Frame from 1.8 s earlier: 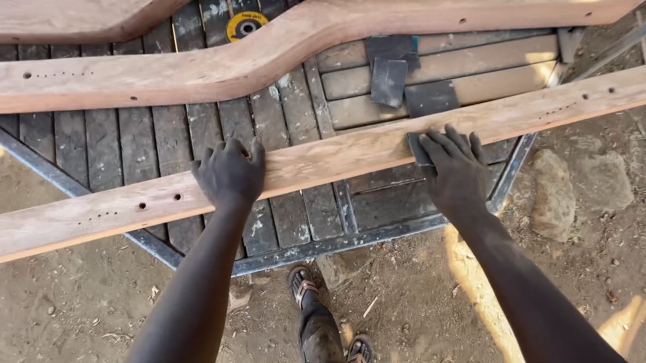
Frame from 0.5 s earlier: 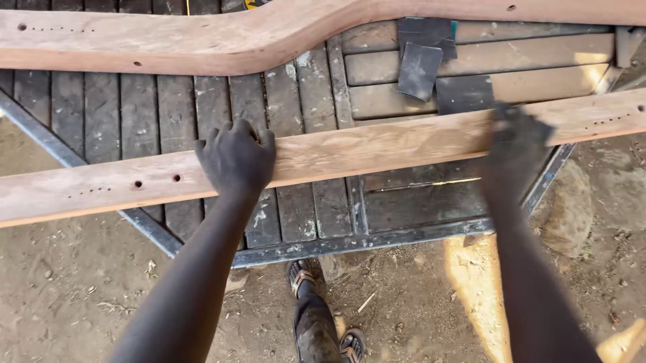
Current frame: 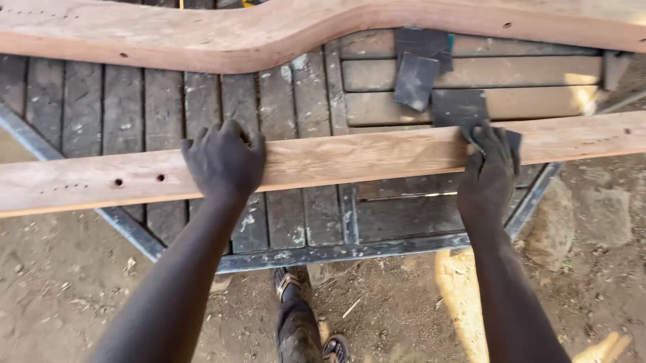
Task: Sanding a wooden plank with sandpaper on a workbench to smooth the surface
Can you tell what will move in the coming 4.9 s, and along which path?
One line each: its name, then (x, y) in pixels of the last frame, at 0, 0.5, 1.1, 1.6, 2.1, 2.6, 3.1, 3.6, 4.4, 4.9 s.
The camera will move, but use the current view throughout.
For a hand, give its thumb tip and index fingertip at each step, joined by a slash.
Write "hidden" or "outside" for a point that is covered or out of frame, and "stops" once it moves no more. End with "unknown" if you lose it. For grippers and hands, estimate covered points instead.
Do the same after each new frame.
dark sandpaper piece: (494, 144) (485, 148) (528, 156) (514, 145) (518, 141) (526, 135) (490, 157) (475, 151) (371, 170) (405, 165)
right hand: (472, 148)/(475, 130) (463, 156)/(470, 136) (507, 162)/(509, 148) (493, 147)/(495, 131) (496, 142)/(497, 129) (505, 134)/(503, 122) (468, 167)/(472, 151) (456, 162)/(458, 144) (339, 200)/(350, 167) (377, 184)/(393, 150)

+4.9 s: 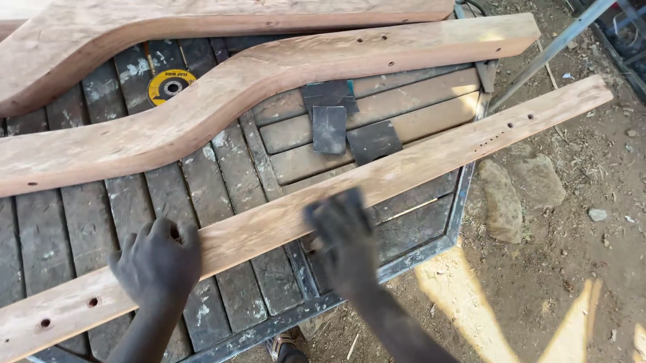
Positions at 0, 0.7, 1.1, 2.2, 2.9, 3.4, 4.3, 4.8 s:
dark sandpaper piece: (335, 211) (434, 175) (348, 211) (439, 154) (454, 149) (431, 154) (445, 156) (449, 151)
left hand: (184, 229)/(180, 236) (178, 226)/(177, 235) (227, 210)/(228, 219) (363, 149)/(349, 170) (365, 147)/(348, 173) (366, 148)/(351, 172) (363, 153)/(353, 172) (361, 155)/(350, 170)
right hand: (317, 235)/(319, 202) (419, 189)/(423, 166) (324, 246)/(325, 207) (426, 189)/(418, 155) (444, 173)/(434, 142) (427, 178)/(417, 159) (443, 177)/(428, 163) (442, 172)/(430, 159)

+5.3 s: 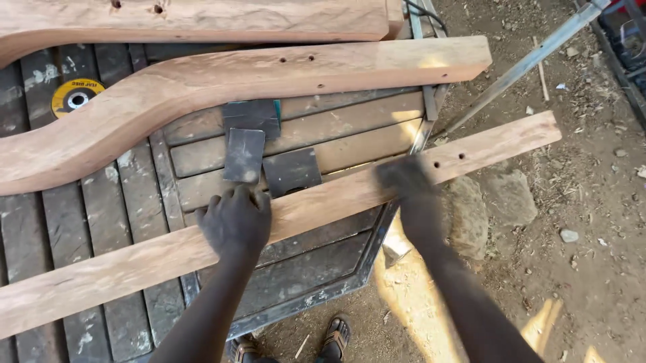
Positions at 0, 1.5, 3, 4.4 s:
dark sandpaper piece: (402, 175) (477, 150) (434, 160) (403, 201)
left hand: (258, 194)/(249, 204) (338, 165)/(320, 183) (338, 166)/(322, 185) (327, 168)/(316, 179)
right hand: (365, 199)/(366, 180) (457, 156)/(461, 143) (418, 172)/(414, 155) (384, 228)/(383, 203)

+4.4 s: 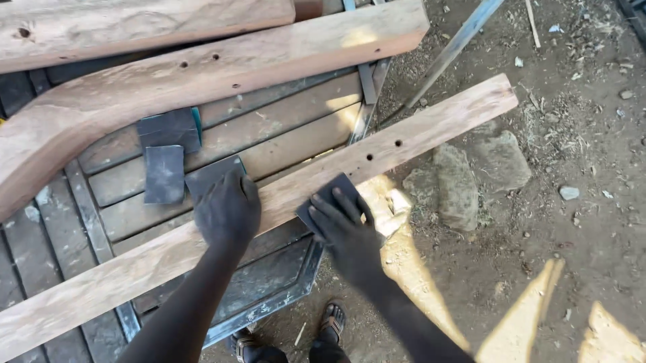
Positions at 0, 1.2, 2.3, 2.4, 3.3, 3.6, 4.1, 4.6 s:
dark sandpaper piece: (330, 205) (419, 146) (432, 132) (431, 130) (469, 120) (479, 121) (514, 108) (450, 144)
left hand: (248, 177)/(241, 189) (249, 174)/(243, 192) (250, 181)/(247, 193) (266, 166)/(262, 181) (352, 131)/(339, 151) stops
right hand: (310, 238)/(309, 209) (400, 159)/(404, 139) (408, 141)/(411, 129) (406, 138)/(407, 129) (457, 142)/(448, 118) (466, 142)/(454, 121) (505, 137)/(498, 110) (431, 173)/(430, 146)

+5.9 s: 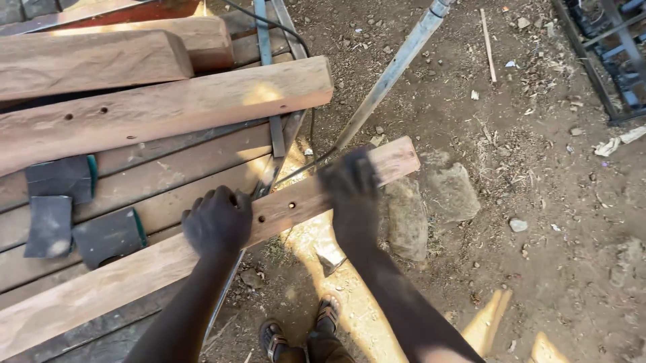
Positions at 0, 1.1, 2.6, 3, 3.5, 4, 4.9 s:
dark sandpaper piece: (346, 173) (405, 150) (405, 152) (403, 161) (415, 150) (364, 193) (390, 187)
right hand: (330, 195)/(324, 176) (391, 167)/(390, 148) (391, 160)/(391, 138) (385, 179)/(387, 155) (406, 153)/(393, 146) (346, 219)/(341, 195) (374, 212)/(369, 183)

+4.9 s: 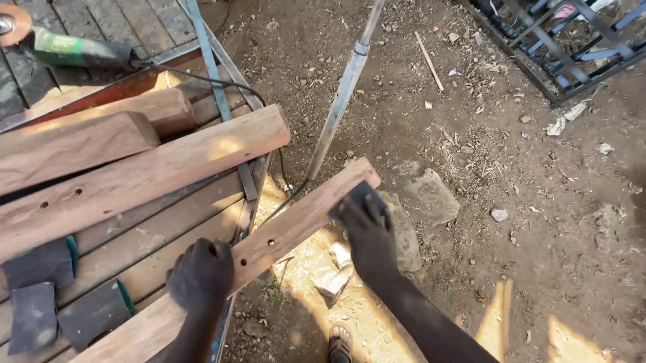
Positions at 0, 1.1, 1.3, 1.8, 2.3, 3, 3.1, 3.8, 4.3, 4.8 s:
dark sandpaper piece: (356, 205) (381, 179) (384, 181) (359, 187) (370, 180) (357, 187) (326, 213) (362, 182) (360, 185) (337, 196)
right hand: (347, 231)/(336, 206) (374, 195)/(364, 175) (375, 201)/(368, 183) (356, 214)/(356, 208) (361, 199)/(356, 182) (348, 214)/(347, 206) (317, 243)/(306, 226) (354, 203)/(345, 185) (354, 212)/(345, 194) (336, 223)/(326, 198)

